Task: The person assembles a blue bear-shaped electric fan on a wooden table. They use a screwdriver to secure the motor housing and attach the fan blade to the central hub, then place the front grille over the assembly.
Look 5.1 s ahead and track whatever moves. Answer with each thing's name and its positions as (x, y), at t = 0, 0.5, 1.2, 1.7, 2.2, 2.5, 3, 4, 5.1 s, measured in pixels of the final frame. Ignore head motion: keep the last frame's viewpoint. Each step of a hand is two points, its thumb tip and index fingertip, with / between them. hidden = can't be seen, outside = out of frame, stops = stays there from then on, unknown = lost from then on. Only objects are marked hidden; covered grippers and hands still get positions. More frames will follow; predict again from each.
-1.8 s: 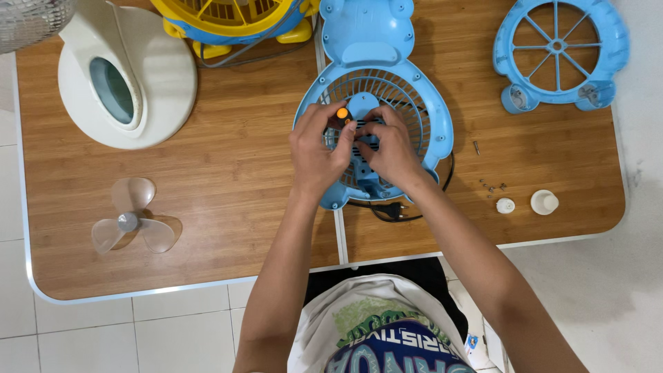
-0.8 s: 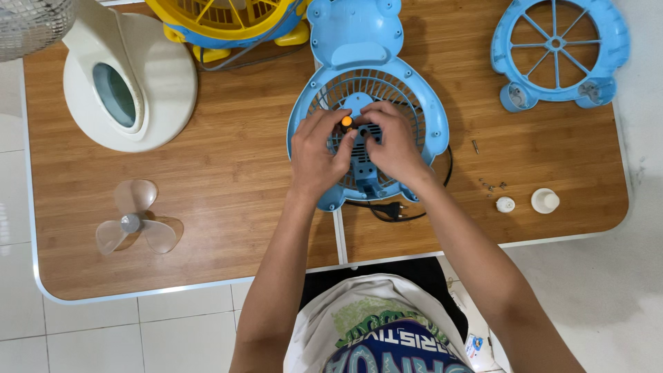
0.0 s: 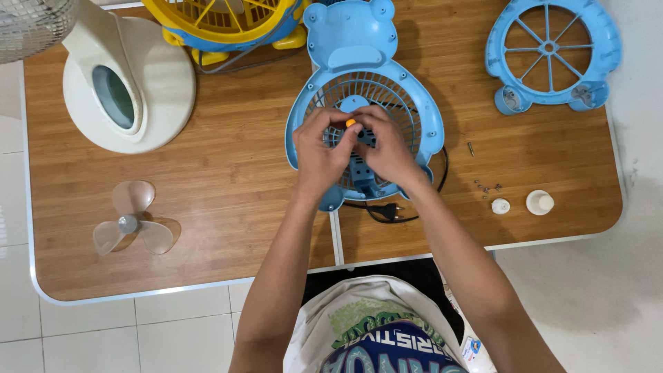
right hand: (351, 141)/(347, 122) (350, 138)/(351, 124) (347, 141)/(351, 127) (350, 141)/(347, 124) (343, 165)/(347, 121) (342, 163)/(338, 124) (341, 158)/(342, 124) (358, 136)/(349, 120) (350, 142)/(349, 126)

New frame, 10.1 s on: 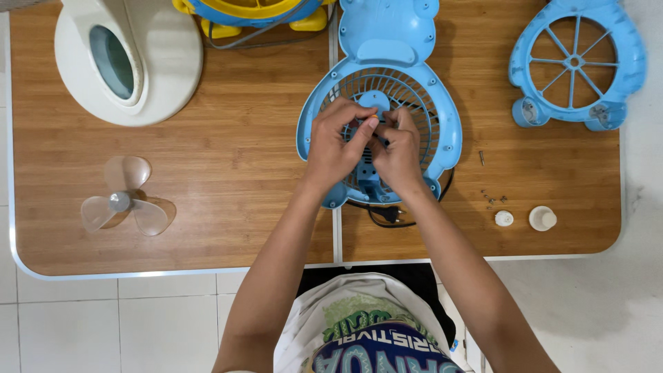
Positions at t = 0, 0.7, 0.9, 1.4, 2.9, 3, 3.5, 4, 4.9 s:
orange and black screwdriver: (373, 118) (375, 114) (410, 111) (529, 137) (382, 102) (376, 105) (381, 110) (406, 119) (404, 119)
long metal screw: (481, 157) (481, 157) (481, 157) (481, 157) (398, 135) (394, 138) hidden hidden hidden
left hand: (374, 122)/(374, 111) (386, 128)/(381, 106) (420, 125)/(419, 98) (494, 146)/(537, 124) (396, 111)/(389, 80) (389, 115)/(382, 85) (397, 120)/(386, 90) (414, 129)/(414, 101) (408, 129)/(412, 105)
right hand: (367, 137)/(364, 123) (384, 139)/(387, 114) (415, 134)/(419, 110) (526, 142)/(528, 129) (403, 141)/(403, 132) (398, 143)/(396, 134) (405, 145)/(392, 138) (411, 138)/(404, 121) (407, 137)/(403, 125)

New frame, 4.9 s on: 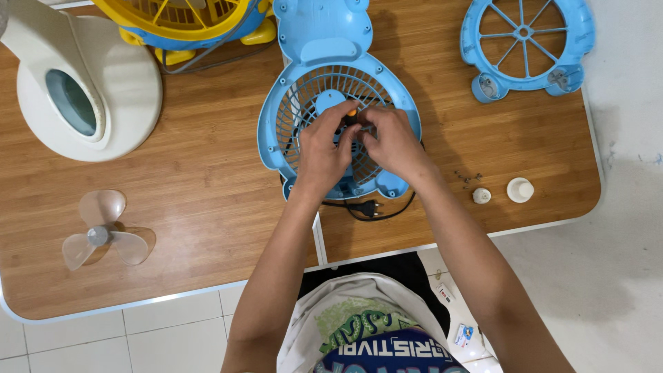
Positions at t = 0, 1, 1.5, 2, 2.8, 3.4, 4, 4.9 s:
left hand: (358, 126)/(355, 101) (359, 125)/(358, 103) (354, 119)/(348, 108) (363, 122)/(352, 114) (359, 123)/(364, 116) (367, 125)/(358, 115) (368, 128)/(358, 113) (369, 127)/(360, 118)

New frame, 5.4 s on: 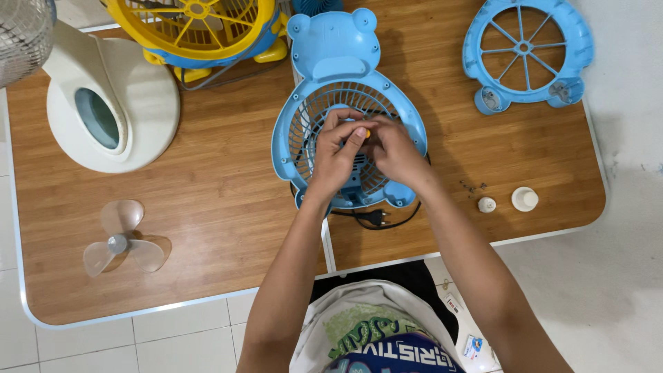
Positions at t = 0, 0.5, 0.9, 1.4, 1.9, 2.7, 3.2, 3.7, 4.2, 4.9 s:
left hand: (366, 129)/(375, 124) (370, 133)/(373, 125) (369, 131)/(371, 124) (370, 133)/(363, 126) (368, 136)/(365, 133) (370, 136)/(363, 131) (370, 139)/(365, 137) (372, 141)/(365, 134) (368, 138)/(371, 129) (366, 133)/(358, 137)

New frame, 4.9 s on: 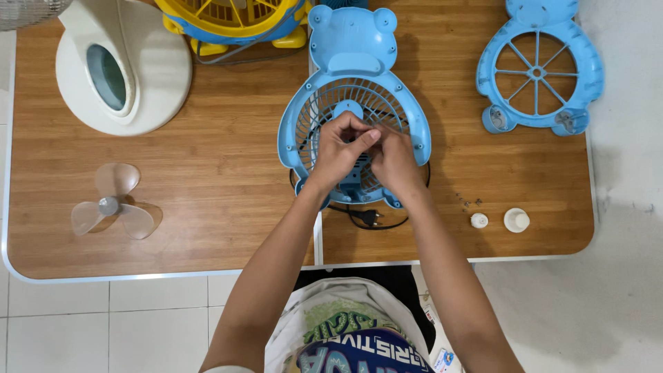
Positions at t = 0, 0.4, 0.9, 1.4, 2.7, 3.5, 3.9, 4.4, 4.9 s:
orange and black screwdriver: (375, 133) (375, 132) (378, 133) (376, 131) (375, 126) (239, 113) (105, 185) (123, 208) (134, 207)
blue bear-shaped fan body with motor: (354, 117) (354, 116) (354, 115) (354, 116) (352, 115) (380, 128) stops
translucent three-blade fan propeller: (109, 205) (109, 205) (109, 205) (109, 205) (109, 205) (109, 205) (109, 205) (131, 217) (137, 216)
left hand: (378, 132)/(369, 136) (376, 134)/(371, 136) (378, 134)/(375, 135) (377, 132)/(373, 134) (375, 128)/(374, 129) (254, 129)/(253, 117) (126, 186)/(120, 182) (133, 222)/(118, 204) (146, 222)/(127, 209)
right hand: (373, 142)/(365, 132) (369, 141)/(367, 136) (369, 142)/(367, 134) (369, 141)/(367, 133) (365, 139)/(366, 127) (256, 164)/(262, 147) (150, 210)/(150, 199) (143, 221)/(144, 206) (167, 208)/(170, 206)

